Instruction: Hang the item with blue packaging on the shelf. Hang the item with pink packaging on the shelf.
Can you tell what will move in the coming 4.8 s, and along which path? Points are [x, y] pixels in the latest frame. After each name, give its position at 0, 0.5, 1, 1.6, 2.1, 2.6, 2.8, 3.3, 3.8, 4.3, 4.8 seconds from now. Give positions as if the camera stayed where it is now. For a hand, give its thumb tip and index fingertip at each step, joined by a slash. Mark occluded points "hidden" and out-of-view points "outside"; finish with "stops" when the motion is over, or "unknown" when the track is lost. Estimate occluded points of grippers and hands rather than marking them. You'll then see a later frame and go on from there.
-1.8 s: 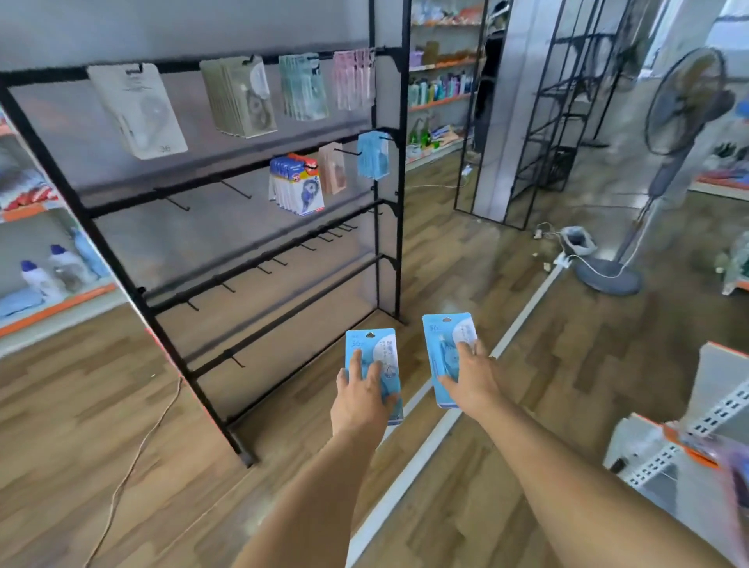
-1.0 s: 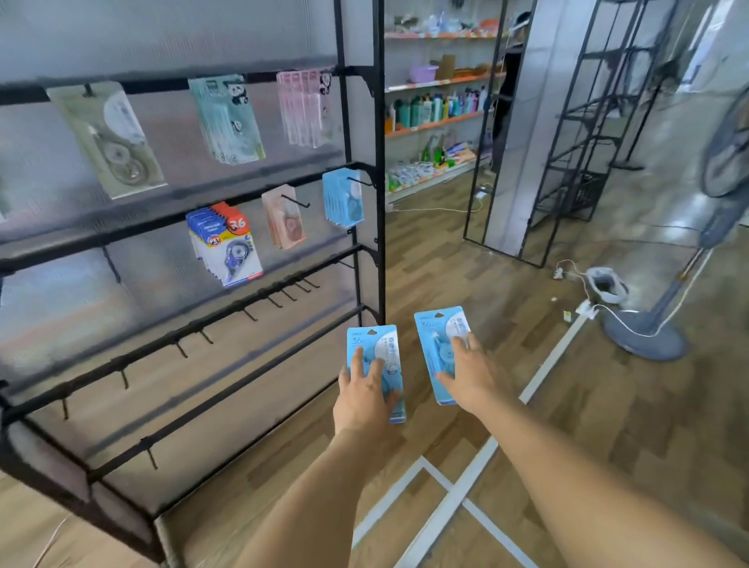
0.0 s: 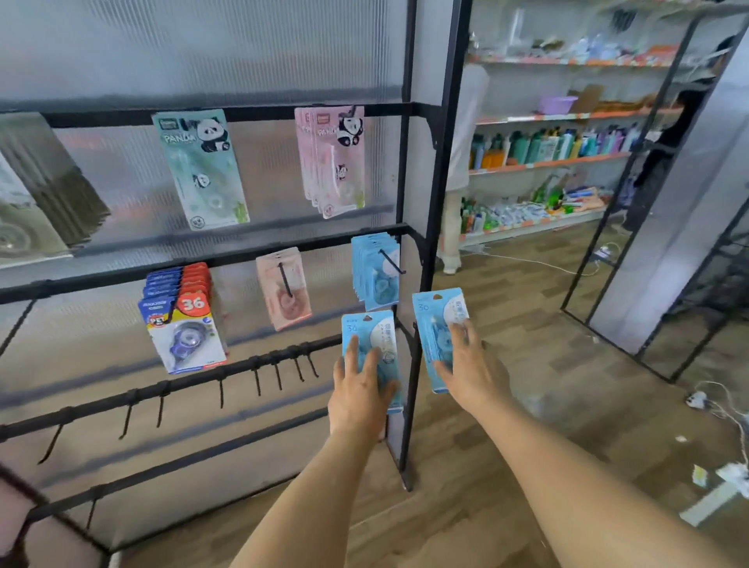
blue correction tape pack: [371, 360] [371, 325] [377, 317] [409, 305] [400, 300] [383, 278] [385, 276] [389, 281] [389, 281] hidden hidden
blue correction tape pack: [444, 338] [416, 308] [409, 306] [388, 261] [388, 261] hidden hidden hidden hidden hidden hidden
left hand: [392, 377]/[376, 342] [392, 341]/[373, 313] [395, 337]/[378, 309] [427, 332]/[416, 294] [416, 327]/[401, 286] [394, 304]/[386, 269] [392, 306]/[387, 273] [379, 352]/[353, 324] [243, 529]/[180, 519] unknown
right hand: [437, 356]/[453, 320] [420, 330]/[425, 292] [408, 312]/[413, 280] [425, 294]/[424, 269] [415, 294]/[410, 269] [393, 282]/[394, 251] [393, 285]/[393, 251] [392, 328]/[386, 295] [267, 478]/[238, 433] outside unknown

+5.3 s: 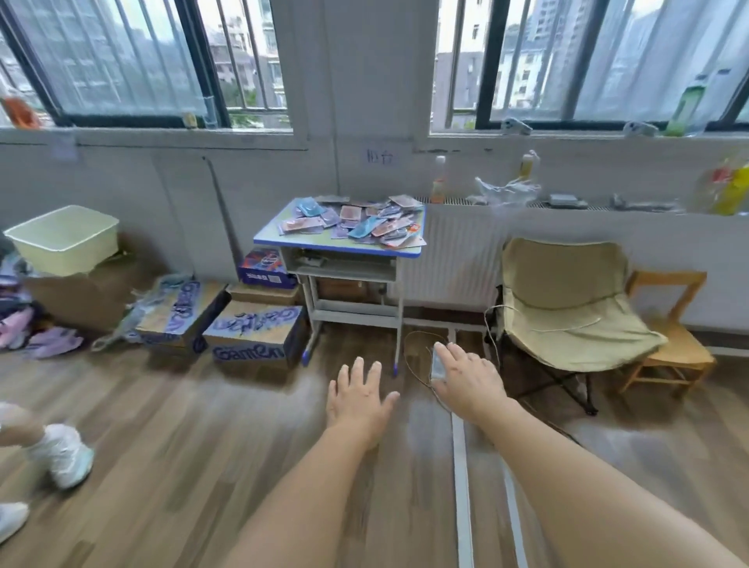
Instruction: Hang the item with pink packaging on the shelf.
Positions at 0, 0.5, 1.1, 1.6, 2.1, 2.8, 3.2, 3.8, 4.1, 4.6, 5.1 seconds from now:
pink correction tape pack: [303, 224] [303, 224] [303, 224] [303, 224] [304, 222] [304, 224] [307, 226] [311, 227] [313, 231] [319, 219] [342, 218]
pink correction tape pack: [350, 213] [350, 213] [350, 213] [350, 213] [350, 213] [348, 215] [346, 219] [349, 219] [349, 225] [349, 218] [365, 220]
left hand: [393, 386]/[374, 356] [331, 280]/[320, 266] [323, 236]/[314, 229] [314, 224]/[310, 217] [305, 224]/[307, 211] [304, 225]/[308, 214] [306, 223]/[305, 214] [314, 227]/[312, 217] [316, 231]/[315, 222] [323, 223]/[321, 211] [340, 224]/[347, 211]
right hand: [429, 376]/[436, 339] [363, 276]/[370, 255] [346, 226]/[352, 215] [338, 218]/[345, 211] [339, 217]/[346, 211] [343, 215]/[352, 211] [341, 220]/[351, 215] [342, 220]/[353, 216] [344, 227]/[354, 219] [344, 217]/[357, 209] [357, 214]/[377, 210]

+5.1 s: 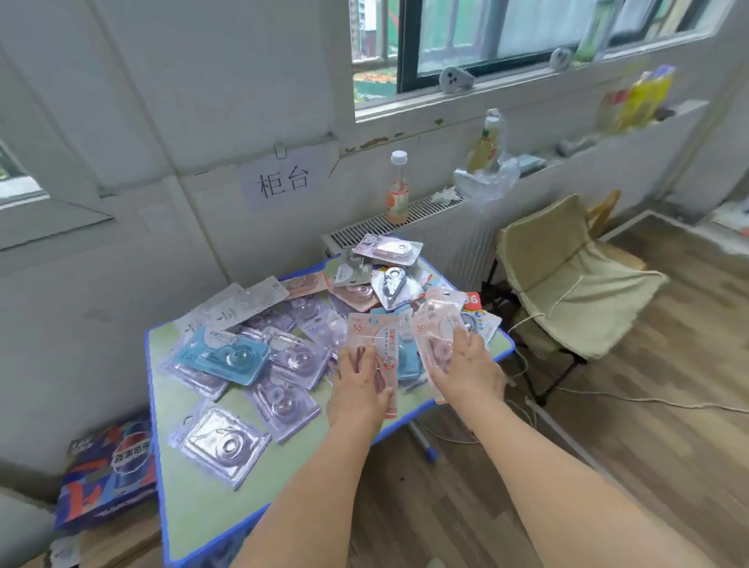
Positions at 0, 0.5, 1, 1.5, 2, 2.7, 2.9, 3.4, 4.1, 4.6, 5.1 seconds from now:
pink correction tape pack: [372, 363] [558, 426] outside outside hidden hidden hidden hidden hidden hidden hidden
pink correction tape pack: [442, 351] [646, 464] outside hidden hidden hidden hidden hidden hidden hidden hidden
left hand: [388, 385]/[370, 342] [564, 459]/[564, 395] outside outside unknown
right hand: [428, 353]/[456, 323] [652, 475]/[715, 455] outside unknown

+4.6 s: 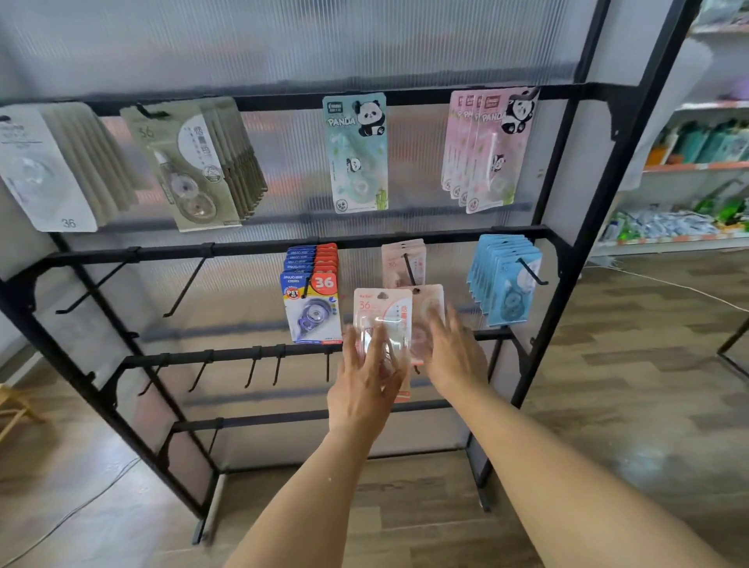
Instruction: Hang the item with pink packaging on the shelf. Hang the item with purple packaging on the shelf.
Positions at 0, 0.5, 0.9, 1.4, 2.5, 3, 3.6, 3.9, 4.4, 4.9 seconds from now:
pink correction tape pack: [383, 342] [421, 333] [414, 324] [404, 287] [412, 296] hidden hidden hidden hidden hidden
pink correction tape pack: [423, 330] [408, 271] [408, 271] [408, 271] hidden hidden hidden hidden hidden hidden
left hand: [400, 364]/[378, 318] [439, 360]/[416, 311] [427, 353]/[411, 305] [417, 319]/[403, 279] [308, 457]/[273, 421] outside unknown
right hand: [419, 339]/[430, 301] [433, 326]/[439, 288] [427, 320]/[432, 286] [410, 296]/[421, 260] [322, 435]/[310, 385] outside unknown

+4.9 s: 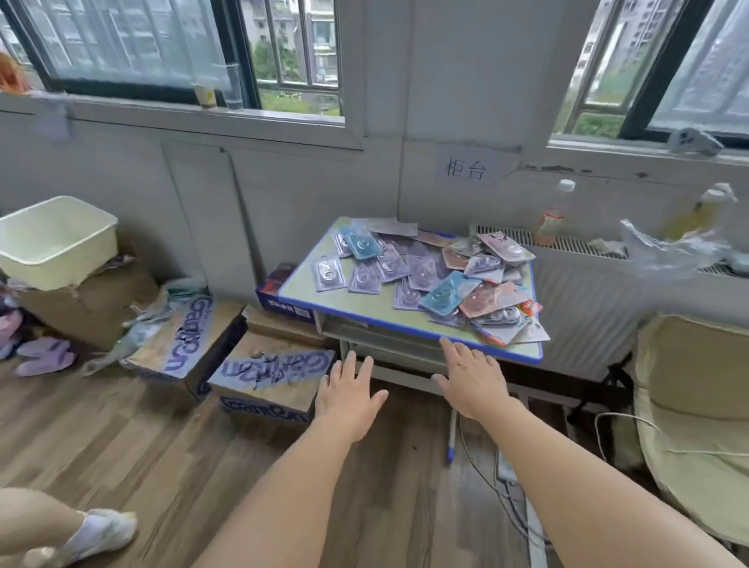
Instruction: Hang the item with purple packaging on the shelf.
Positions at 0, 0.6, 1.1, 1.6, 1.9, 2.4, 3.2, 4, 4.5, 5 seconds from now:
purple correction tape pack: [329, 273] [329, 273] [329, 273] [327, 275] [322, 277] [321, 286] [320, 289] [358, 279] [414, 322] outside
purple correction tape pack: [365, 276] [365, 276] [365, 276] [364, 277] [361, 285] [360, 290] [360, 293] [400, 299] [457, 378] outside
left hand: [383, 384]/[367, 350] [348, 296]/[336, 276] [338, 285]/[333, 269] [338, 288]/[335, 277] [326, 284]/[327, 268] [324, 294]/[326, 279] [325, 303]/[323, 283] [361, 292]/[369, 275] [408, 344]/[431, 324] outside
right hand: [432, 369]/[443, 331] [380, 284]/[386, 264] [362, 281]/[370, 269] [351, 277]/[370, 266] [359, 280]/[369, 275] [354, 295]/[369, 284] [351, 299]/[368, 287] [385, 300]/[415, 292] [435, 368]/[479, 376] outside

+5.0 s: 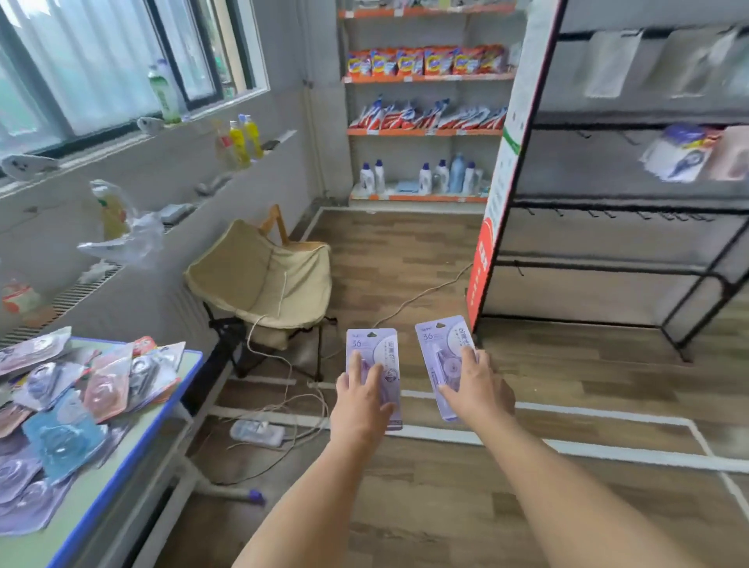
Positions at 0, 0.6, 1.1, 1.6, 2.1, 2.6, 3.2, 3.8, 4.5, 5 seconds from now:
purple correction tape pack: [373, 378] [604, 338] [667, 267] [695, 221] [647, 183] [619, 160] [625, 154] [636, 162] [625, 152] [613, 145]
purple correction tape pack: [449, 365] [676, 359] [738, 294] outside [688, 196] [644, 168] [635, 167] [636, 140] hidden hidden
left hand: [391, 398]/[382, 363] [608, 360]/[607, 326] [667, 285]/[671, 259] [698, 238]/[693, 216] [651, 199]/[645, 182] [623, 174]/[617, 159] [628, 169]/[621, 155] [641, 181]/[635, 162] [630, 168]/[617, 146] [616, 162]/[606, 140]
right hand: [440, 380]/[463, 351] [665, 366]/[699, 351] [725, 300]/outside outside [680, 200]/[698, 183] [640, 176]/[655, 152] [631, 175]/[641, 151] [641, 163]/[642, 147] [626, 158]/[632, 138] [609, 154]/[621, 133]

